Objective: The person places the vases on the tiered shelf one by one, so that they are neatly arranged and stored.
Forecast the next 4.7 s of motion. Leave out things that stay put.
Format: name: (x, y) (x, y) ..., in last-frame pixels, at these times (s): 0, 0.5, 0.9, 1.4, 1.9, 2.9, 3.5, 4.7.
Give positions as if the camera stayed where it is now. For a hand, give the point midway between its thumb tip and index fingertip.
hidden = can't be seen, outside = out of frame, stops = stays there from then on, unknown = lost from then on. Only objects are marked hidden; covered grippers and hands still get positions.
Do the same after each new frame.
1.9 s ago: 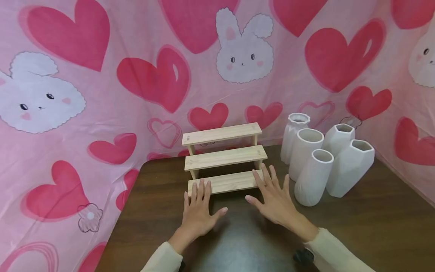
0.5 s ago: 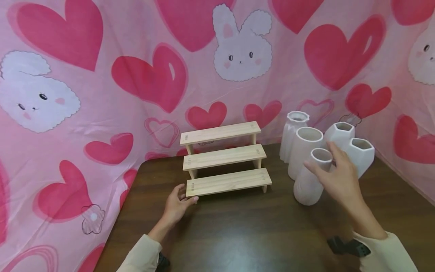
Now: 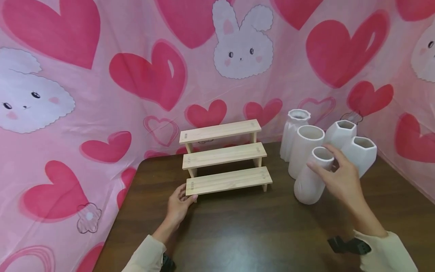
white tapered round vase: (313, 176) (313, 176) (308, 182) (289, 183) (253, 181) (212, 165) stops
right hand: (320, 154) (319, 154) (313, 159) (289, 160) (249, 159) (199, 144) (194, 148) (226, 144)

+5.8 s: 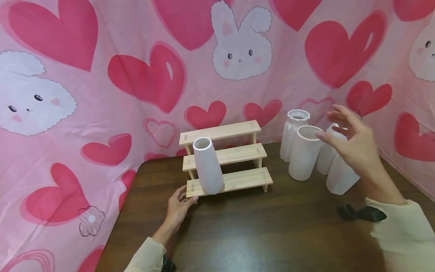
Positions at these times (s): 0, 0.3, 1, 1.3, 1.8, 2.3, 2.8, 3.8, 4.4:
white faceted vase: (343, 175) (343, 175) (352, 167) (351, 167) (347, 167) (332, 166) (294, 163) (252, 155) (248, 155)
right hand: (327, 120) (361, 126) (358, 145) (357, 145) (352, 146) (339, 145) (295, 142) (249, 134) (244, 136)

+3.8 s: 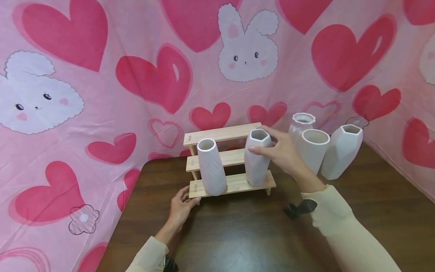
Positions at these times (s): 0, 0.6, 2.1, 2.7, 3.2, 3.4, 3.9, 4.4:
white cylindrical vase: (312, 153) (312, 153) (312, 153) (310, 158) (310, 159) (310, 159) (309, 156) (304, 142)
right hand: (254, 137) (249, 138) (311, 128) (314, 139) (314, 139) (313, 140) (313, 137) (309, 120)

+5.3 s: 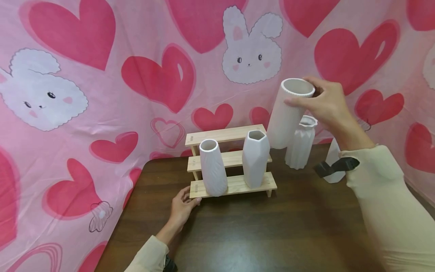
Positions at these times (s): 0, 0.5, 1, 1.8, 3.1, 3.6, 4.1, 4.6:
white cylindrical vase: (288, 114) (271, 106) (249, 108) (226, 125) (214, 133) stops
right hand: (292, 89) (274, 83) (249, 85) (221, 105) (206, 117) (206, 116) (220, 106) (263, 106)

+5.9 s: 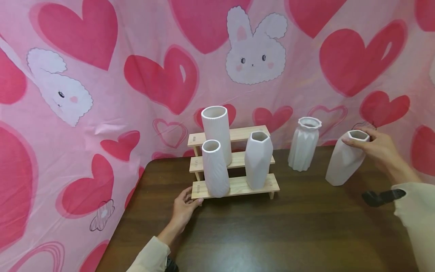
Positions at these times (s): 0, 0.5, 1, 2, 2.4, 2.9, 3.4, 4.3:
white faceted vase: (347, 158) (346, 158) (346, 157) (307, 131) (284, 122) (267, 120) (255, 122) (249, 126)
right hand: (353, 134) (354, 136) (353, 134) (314, 105) (283, 98) (263, 103) (250, 105) (242, 108)

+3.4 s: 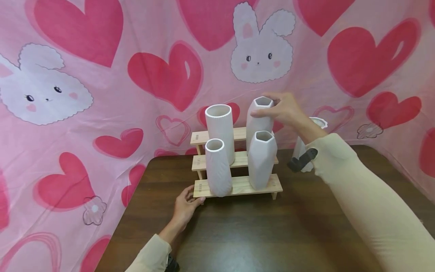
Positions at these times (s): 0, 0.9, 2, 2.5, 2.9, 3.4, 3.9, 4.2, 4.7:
white ribbed vase with flared rim: (307, 144) (307, 144) (307, 144) (307, 144) (307, 144) (310, 145) (309, 145) (309, 142) (312, 126)
right hand: (254, 105) (247, 108) (262, 103) (299, 104) (314, 120) (311, 124) (312, 125) (313, 121) (318, 97)

